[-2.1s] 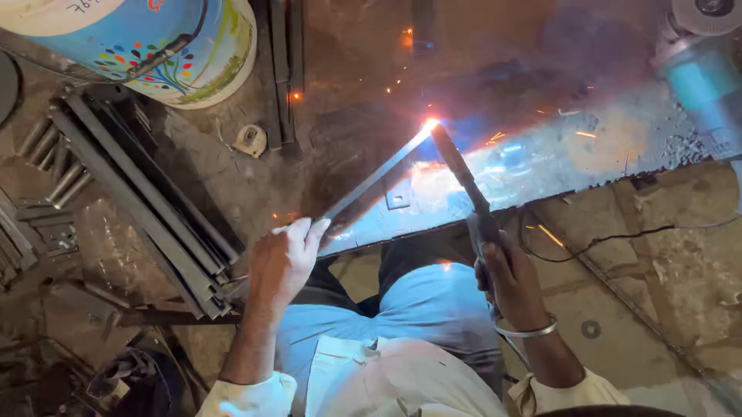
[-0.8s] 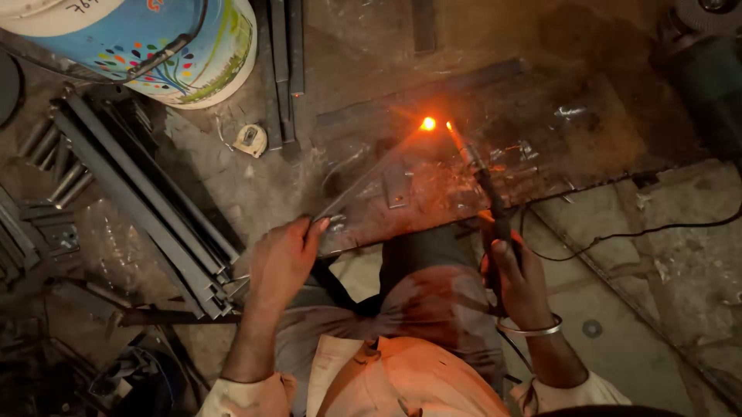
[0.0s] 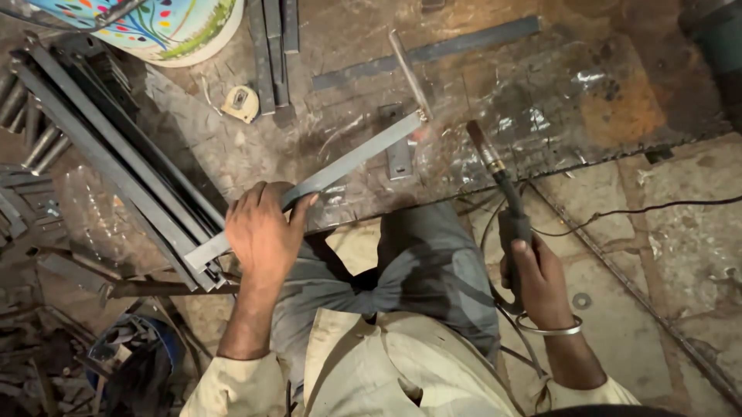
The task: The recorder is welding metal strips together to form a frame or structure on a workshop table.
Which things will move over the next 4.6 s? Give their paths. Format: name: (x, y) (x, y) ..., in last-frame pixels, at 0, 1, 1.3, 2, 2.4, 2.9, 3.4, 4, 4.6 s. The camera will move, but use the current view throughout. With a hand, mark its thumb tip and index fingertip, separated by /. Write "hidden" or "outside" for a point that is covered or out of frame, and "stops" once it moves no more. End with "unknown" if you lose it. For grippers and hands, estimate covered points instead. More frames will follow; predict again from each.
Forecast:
welding torch: (510, 195) (482, 201) (479, 198) (480, 198) (485, 198) (482, 198) (479, 199) (500, 195) (510, 184)
flat metal strip with welded pin: (330, 175) (334, 181) (334, 180) (334, 179) (334, 181) (334, 178) (333, 181) (332, 182) (321, 163)
left hand: (313, 196)/(287, 190) (322, 201)/(297, 191) (322, 197)/(297, 192) (322, 197)/(297, 189) (323, 201)/(294, 191) (323, 197)/(299, 190) (322, 197)/(294, 196) (322, 201)/(294, 194) (276, 201)/(276, 226)
right hand: (517, 240)/(505, 242) (490, 231)/(489, 242) (488, 229)/(480, 228) (486, 228)/(477, 223) (494, 229)/(489, 240) (490, 227)/(477, 227) (485, 228)/(477, 228) (506, 226)/(496, 231) (516, 218)/(506, 231)

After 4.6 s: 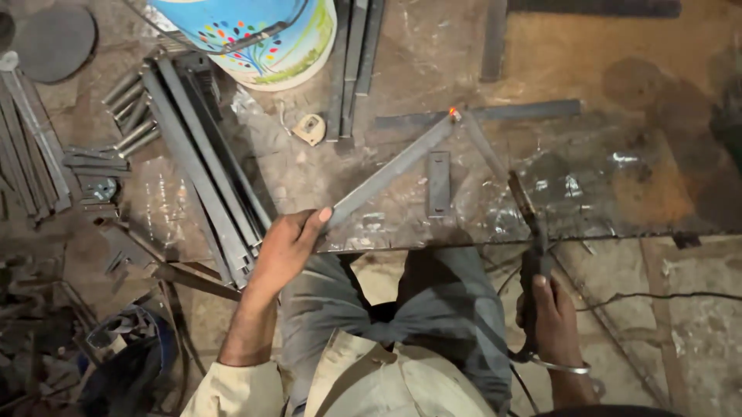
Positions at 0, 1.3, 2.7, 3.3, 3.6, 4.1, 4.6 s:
welding torch: (539, 243) (545, 228) (516, 241) (515, 241) (516, 241) (514, 241) (525, 241)
flat metal strip with welded pin: (373, 186) (377, 201) (402, 206) (403, 205) (403, 199) stops
left hand: (327, 212)/(318, 235) (332, 232)/(327, 245) (366, 222)/(347, 237) (368, 222)/(349, 236) (366, 222)/(346, 238) (365, 220)/(349, 236) (362, 220)/(346, 242)
right hand: (540, 277)/(528, 288) (545, 265)/(528, 272) (521, 279)/(507, 263) (518, 278)/(505, 272) (518, 279)/(507, 259) (516, 277)/(506, 276) (528, 278)/(513, 278)

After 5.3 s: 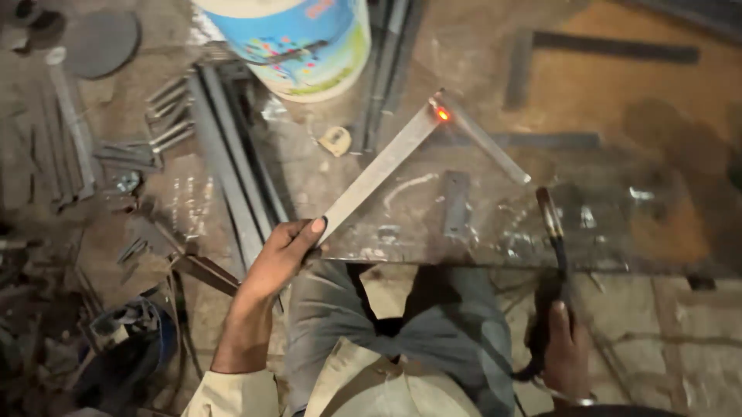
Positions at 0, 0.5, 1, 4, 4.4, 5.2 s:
welding torch: (561, 257) (560, 241) (555, 238) (554, 219) (571, 247) (570, 255)
flat metal strip with welded pin: (366, 183) (341, 196) (349, 208) hidden hidden hidden
flat metal strip with welded pin: (392, 46) (392, 46) (392, 46) (392, 46) (392, 46) (427, 25)
left hand: (320, 223)/(322, 251) (289, 243)/(296, 268) (283, 252)/(295, 250) (331, 122)/(311, 133) (412, 93)/(391, 87) (429, 49)/(422, 61)
right hand: (558, 301)/(542, 320) (563, 285)/(547, 289) (558, 281)/(543, 282) (559, 263)/(551, 272) (567, 289)/(551, 299) unknown

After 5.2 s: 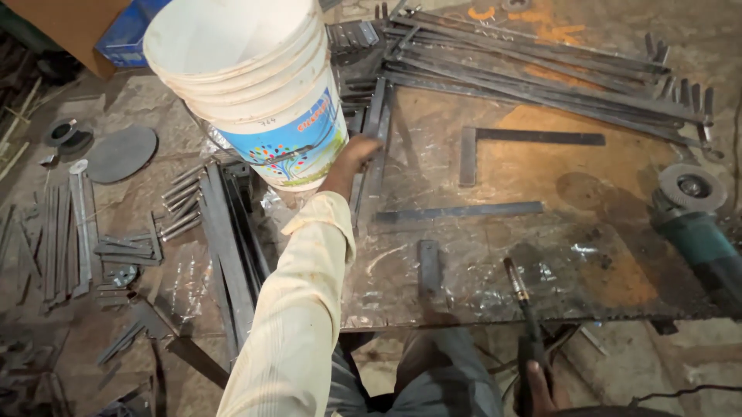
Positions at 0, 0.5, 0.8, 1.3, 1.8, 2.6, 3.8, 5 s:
welding torch: (525, 309) (527, 313) (498, 328) (513, 334) (507, 349) (487, 345) (495, 351) (491, 346)
flat metal strip with welded pin: (374, 122) (409, 118) (430, 234) (377, 291) (374, 298) stops
left hand: (382, 138)/(377, 147) (370, 210)/(370, 216) (387, 271)/(377, 270) (347, 317)/(328, 309) stops

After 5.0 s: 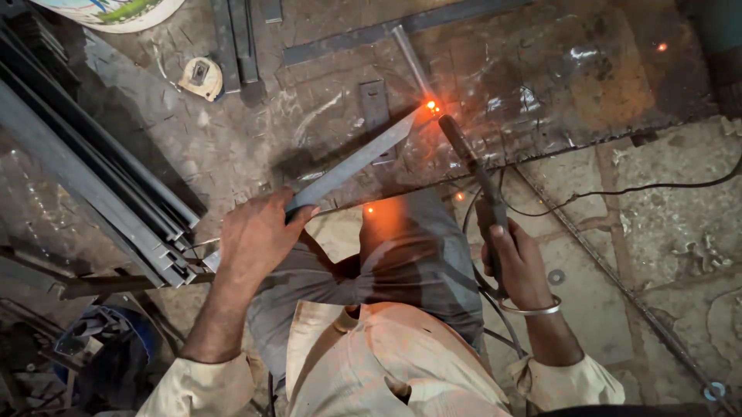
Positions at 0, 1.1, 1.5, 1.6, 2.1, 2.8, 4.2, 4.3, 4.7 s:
welding torch: (487, 189) (483, 185) (480, 185) (481, 186) (481, 187) (487, 186) (497, 182) (500, 182) (519, 179)
flat metal strip with welded pin: (336, 176) (336, 175) (335, 175) (335, 175) (336, 174) (335, 175) (331, 175) (330, 174) (353, 180)
left hand: (315, 211)/(291, 205) (316, 208)/(287, 205) (314, 206)/(289, 196) (314, 209)/(287, 200) (313, 210)/(288, 204) (312, 211)/(286, 206) (309, 213)/(283, 206) (306, 212)/(283, 205) (307, 224)/(283, 217)
right hand: (496, 225)/(484, 227) (487, 221)/(481, 231) (487, 216)/(476, 225) (489, 216)/(475, 219) (487, 217)/(479, 225) (493, 217)/(478, 217) (502, 220)/(488, 220) (504, 221)/(489, 224) (518, 216)/(500, 223)

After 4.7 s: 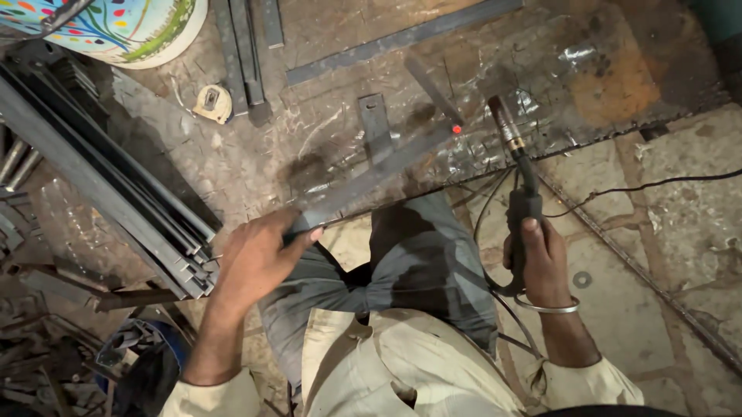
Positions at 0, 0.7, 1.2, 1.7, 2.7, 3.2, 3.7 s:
welding torch: (529, 180) (497, 180) (484, 176) (484, 175) (483, 173) (480, 170) (488, 170)
flat metal strip with welded pin: (359, 188) (338, 164) (347, 165) (348, 165) (346, 164) (343, 164) (326, 159)
left hand: (316, 231)/(294, 225) (298, 213)/(285, 228) (303, 223)/(288, 233) (302, 224)/(290, 234) (300, 222)/(278, 242) (301, 225)/(276, 242) (295, 212)/(278, 229)
right hand: (529, 217)/(513, 225) (509, 224)/(495, 228) (497, 221)/(483, 220) (495, 218)/(478, 209) (493, 217)/(479, 218) (492, 213)/(479, 206) (498, 214)/(484, 214)

